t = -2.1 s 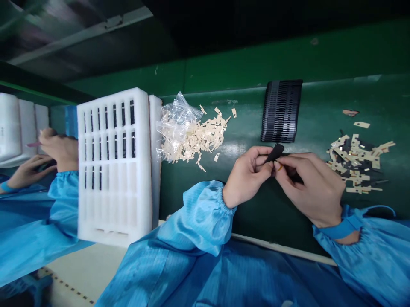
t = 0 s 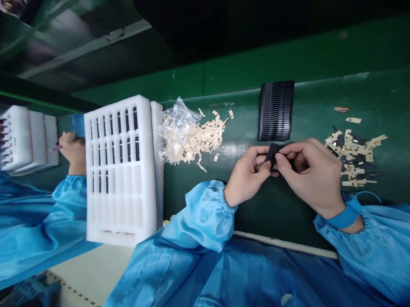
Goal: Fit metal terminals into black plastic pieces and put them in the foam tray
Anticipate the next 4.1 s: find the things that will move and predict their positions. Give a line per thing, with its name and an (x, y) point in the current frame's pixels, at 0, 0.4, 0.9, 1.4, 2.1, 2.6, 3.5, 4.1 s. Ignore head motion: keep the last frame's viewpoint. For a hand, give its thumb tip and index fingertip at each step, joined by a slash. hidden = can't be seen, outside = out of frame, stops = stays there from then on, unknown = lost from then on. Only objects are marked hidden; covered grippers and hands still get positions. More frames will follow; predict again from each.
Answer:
left hand: (282, 162)/(273, 152) (282, 163)/(273, 153) (281, 162)/(273, 154) (282, 161)/(271, 156) (279, 160)/(272, 151) (272, 164)/(270, 155) (274, 164)/(272, 156) (269, 163)/(274, 151)
right hand: (282, 155)/(283, 156) (282, 154)/(285, 158) (281, 155)/(286, 158) (282, 153)/(284, 153) (288, 152)/(284, 146) (282, 157)/(279, 158) (283, 157)/(283, 159) (289, 151)/(294, 143)

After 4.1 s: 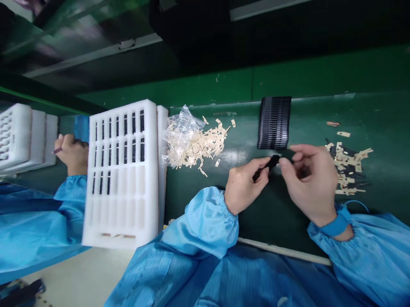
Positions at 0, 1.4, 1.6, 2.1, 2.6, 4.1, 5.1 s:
left hand: (268, 170)/(272, 159) (272, 170)/(279, 157) (272, 169)/(278, 156) (270, 168)/(279, 156) (272, 168)/(279, 157) (274, 170)/(277, 166) (275, 168)/(273, 166)
right hand: (286, 160)/(291, 152) (282, 166)/(285, 165) (279, 166)/(282, 165) (277, 168)/(283, 165) (291, 156)/(285, 164) (284, 165)/(275, 162) (280, 166)/(272, 160)

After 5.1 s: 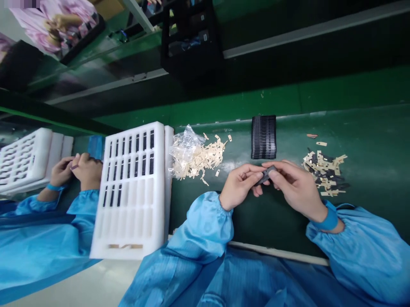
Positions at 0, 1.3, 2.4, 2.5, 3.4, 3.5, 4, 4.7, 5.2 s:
black plastic piece: hidden (263, 157) (259, 163) (256, 166) (258, 170) (258, 171) (218, 148) (256, 168) (257, 169)
black flexible terminal strip: hidden hidden (273, 170) (269, 175) (267, 177) (267, 178) (268, 170) (268, 175) (269, 178)
left hand: (265, 174)/(265, 172) (262, 160)/(258, 159) (266, 166)/(264, 166) (266, 171)/(264, 166) (261, 173)/(264, 172) (262, 173)/(263, 173) (221, 151)/(221, 157) (262, 172)/(262, 170) (262, 170)/(261, 169)
right hand: (269, 172)/(263, 167) (332, 137)/(325, 136) (276, 170)/(278, 169) (268, 171)/(269, 167) (267, 174)/(269, 174) (267, 174)/(269, 174) (270, 170)/(272, 172) (274, 173)/(273, 174) (274, 171)/(273, 174)

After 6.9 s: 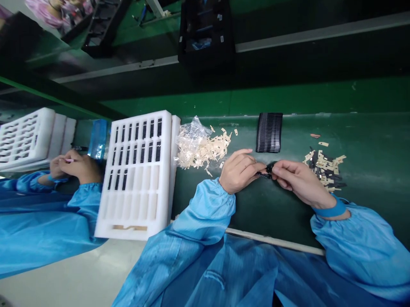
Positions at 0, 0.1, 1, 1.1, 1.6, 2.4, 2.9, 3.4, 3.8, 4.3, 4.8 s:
black plastic piece: (265, 171) (265, 171) (269, 160) (268, 160) (268, 159) (268, 159) (268, 160) stops
black flexible terminal strip: (271, 168) (272, 168) (276, 161) stops
left hand: (264, 173)/(265, 168) (265, 174)/(267, 168) (269, 165)/(271, 158) (269, 165)/(272, 158) (270, 166)/(271, 158) (270, 165)/(271, 158) (271, 165)/(271, 157) (272, 166)/(270, 159) (272, 163)/(268, 161) (271, 161)/(267, 162) (270, 167)/(272, 157)
right hand: (272, 168)/(274, 177) (271, 169)/(275, 176) (275, 163)/(276, 163) (276, 163)/(276, 163) (276, 163)/(276, 162) (276, 163)/(276, 161) (276, 163)/(275, 161) (275, 164)/(275, 163) (279, 164)/(278, 153) (283, 162)/(284, 150) (277, 163)/(277, 157)

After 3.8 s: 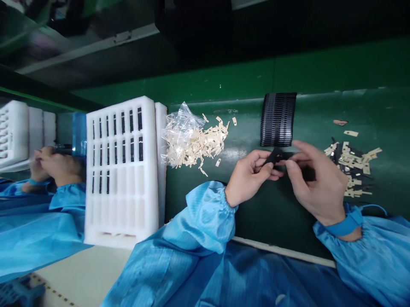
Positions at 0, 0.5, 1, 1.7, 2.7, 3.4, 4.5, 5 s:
black plastic piece: (272, 158) (270, 160) (274, 160) (287, 165) (285, 162) (282, 160) (286, 162) (287, 168)
black flexible terminal strip: (284, 157) (286, 158) (285, 156) (292, 160) (294, 157) (292, 159) hidden hidden
left hand: (282, 163)/(275, 158) (281, 161)/(274, 159) (279, 167)/(281, 153) (290, 172)/(289, 158) (279, 168)/(285, 154) (281, 164)/(284, 152) (281, 166)/(286, 152) (280, 170)/(289, 153)
right hand: (291, 163)/(291, 148) (296, 159)/(298, 143) (287, 161)/(288, 154) (292, 163)/(297, 166) (290, 162)/(295, 164) (307, 154)/(311, 149) (292, 159)/(296, 161) (289, 168)/(292, 164)

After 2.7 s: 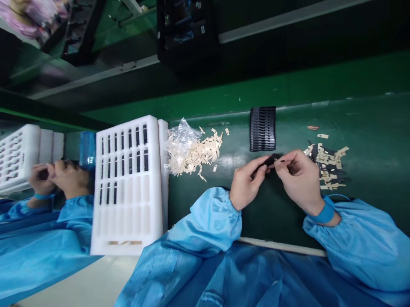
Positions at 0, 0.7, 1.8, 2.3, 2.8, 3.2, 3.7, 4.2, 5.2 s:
black plastic piece: (268, 163) (263, 162) (265, 163) (267, 167) (271, 166) (276, 169) (281, 176) (275, 171) (298, 126)
left hand: (266, 168)/(271, 156) (266, 165)/(270, 155) (265, 166)/(271, 155) (265, 169)/(273, 156) (263, 169)/(273, 158) (267, 171)/(275, 169) (269, 176)/(276, 172) (267, 171)/(273, 167) (251, 151)/(254, 152)
right hand: (275, 163)/(279, 164) (286, 155)/(289, 151) (274, 160)/(279, 161) (272, 168)/(275, 164) (282, 159)/(280, 154) (275, 166)/(271, 164) (284, 159)/(277, 171) (270, 170)/(266, 164) (301, 143)/(294, 140)

